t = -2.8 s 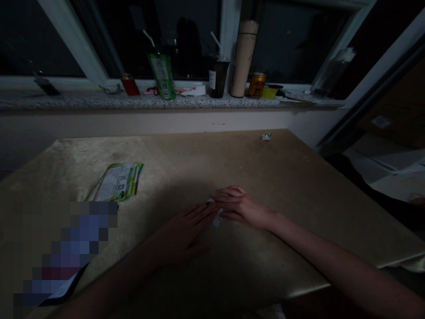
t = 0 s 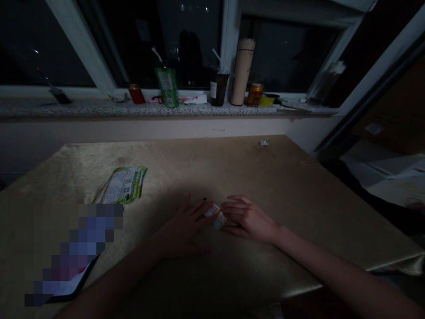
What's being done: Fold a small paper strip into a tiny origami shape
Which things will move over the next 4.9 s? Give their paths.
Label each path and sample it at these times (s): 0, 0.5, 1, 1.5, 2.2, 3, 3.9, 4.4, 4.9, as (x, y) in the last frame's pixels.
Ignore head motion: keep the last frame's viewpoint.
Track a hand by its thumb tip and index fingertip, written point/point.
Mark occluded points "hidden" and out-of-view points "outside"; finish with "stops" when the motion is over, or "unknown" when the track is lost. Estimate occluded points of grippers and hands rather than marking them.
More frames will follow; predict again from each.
small printed paper strip: (216, 215) (213, 214) (216, 216) (210, 206) stops
left hand: (211, 252)/(221, 215) (205, 219)/(210, 203) (204, 212)/(211, 222) (208, 216)/(212, 209) (204, 228)/(211, 215) (204, 233)/(212, 222) (203, 234)/(214, 222) (204, 235)/(214, 222) (207, 236)/(212, 222)
right hand: (224, 232)/(220, 222) (225, 209)/(222, 211) (219, 205)/(221, 201) (219, 234)/(206, 222) (216, 216)/(218, 213) (212, 209)/(221, 207) (212, 209)/(221, 207) (217, 211)/(214, 206) (229, 240)/(215, 220)

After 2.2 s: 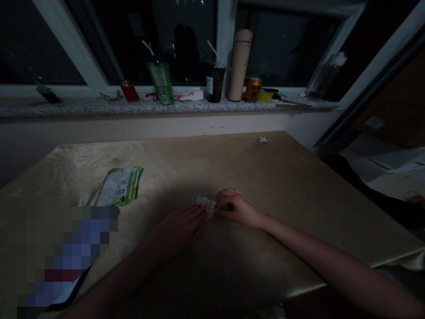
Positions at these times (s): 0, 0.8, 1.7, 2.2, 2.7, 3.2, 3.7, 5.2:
small printed paper strip: (207, 206) (206, 206) (207, 204) (207, 207) (209, 206) (208, 206) (210, 205) (215, 212)
left hand: (203, 229)/(209, 215) (202, 234)/(210, 223) (202, 235)/(212, 222) (202, 236)/(213, 222) (206, 237)/(211, 222) (204, 236)/(212, 223) (203, 236)/(210, 223) (200, 224)/(213, 213)
right hand: (214, 216)/(216, 213) (210, 209)/(219, 206) (210, 209)/(220, 206) (216, 211)/(213, 206) (228, 241)/(213, 221) (226, 228)/(215, 217) (233, 215)/(221, 211) (227, 221)/(219, 215)

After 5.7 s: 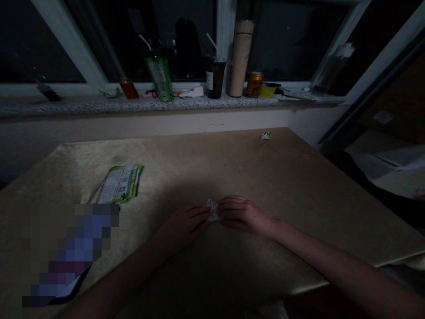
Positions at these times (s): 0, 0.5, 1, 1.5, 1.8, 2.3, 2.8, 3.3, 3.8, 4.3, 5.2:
left hand: (209, 223)/(215, 213) (209, 223)/(215, 214) (204, 214)/(209, 215) (208, 215)/(211, 205) (206, 213)/(212, 207) (207, 212)/(211, 201) (203, 212)/(211, 203) (222, 249)/(215, 221) (210, 253)/(211, 220) (211, 252)/(211, 220) (211, 240)/(209, 214)
right hand: (223, 225)/(216, 219) (222, 218)/(218, 218) (218, 223)/(218, 217) (214, 211)/(218, 210) (214, 209)/(217, 208) (215, 212)/(210, 205) (221, 225)/(209, 216) (220, 226)/(208, 216) (223, 233)/(208, 217) (234, 225)/(221, 217) (231, 221)/(225, 218)

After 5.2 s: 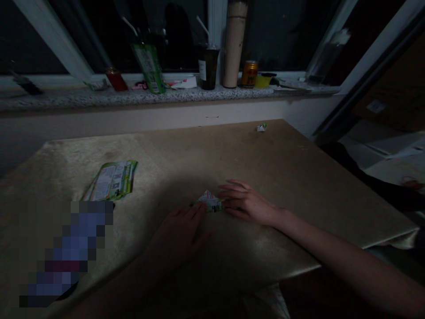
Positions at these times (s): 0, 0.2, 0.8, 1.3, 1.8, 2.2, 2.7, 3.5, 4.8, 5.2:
small printed paper strip: (209, 202) (207, 203) (207, 203) (204, 202) (198, 203) (199, 203) (199, 206) (203, 195) (210, 208) (211, 210)
left hand: (209, 233)/(206, 208) (201, 208)/(198, 191) (198, 208)/(202, 195) (206, 208)/(207, 201) (206, 207)/(204, 209) (204, 206)/(203, 210) (205, 208)/(204, 212) (200, 199)/(200, 200) (198, 202)/(199, 201) (200, 202)/(200, 204)
right hand: (228, 213)/(222, 211) (221, 210)/(219, 209) (219, 205)/(217, 204) (217, 205)/(220, 195) (210, 203)/(211, 201) (212, 203)/(213, 198) (213, 204)/(211, 206) (214, 199)/(214, 203) (207, 201)/(203, 199) (203, 204)/(198, 200)

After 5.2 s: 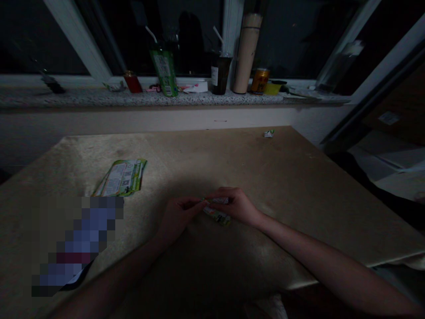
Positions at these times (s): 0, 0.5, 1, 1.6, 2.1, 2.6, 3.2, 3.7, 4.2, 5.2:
small printed paper strip: (216, 212) (216, 213) (216, 213) (209, 194) (218, 188) (210, 215) (212, 200) (213, 198) stops
left hand: (206, 203)/(206, 206) (207, 205)/(205, 199) (205, 203)/(207, 203) (195, 197)/(193, 197) (196, 193)/(198, 184) (205, 204)/(208, 197) (207, 213)/(207, 206) (206, 209)/(214, 204) (204, 201)/(209, 198) (212, 227)/(216, 203)
right hand: (209, 206)/(205, 201) (208, 204)/(210, 205) (207, 202)/(210, 206) (218, 197)/(218, 200) (228, 207)/(219, 202) (222, 207)/(215, 201) (224, 205)/(224, 206) (221, 210)/(216, 209) (220, 201)/(216, 200) (219, 222)/(214, 204)

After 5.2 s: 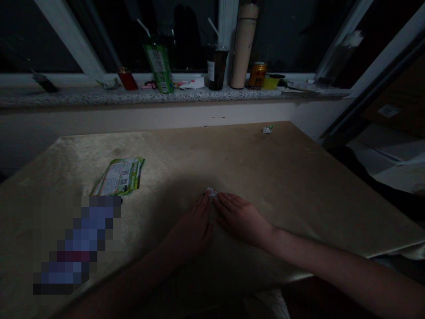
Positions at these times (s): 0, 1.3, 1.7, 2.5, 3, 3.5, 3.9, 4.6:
small printed paper strip: (212, 193) (212, 196) (211, 196) (212, 199) (212, 198) (209, 200) stops
left hand: (211, 224)/(215, 200) (207, 223)/(202, 207) (203, 221)/(202, 207) (202, 205)/(207, 196) (204, 204)/(207, 197) (196, 206)/(213, 198) (200, 212)/(214, 207) (211, 225)/(220, 210)
right hand: (218, 218)/(212, 201) (229, 205)/(226, 197) (226, 206)/(222, 200) (222, 206)/(219, 204) (224, 202)/(222, 205) (224, 206)/(220, 208) (219, 208)/(219, 208) (222, 208)/(223, 203)

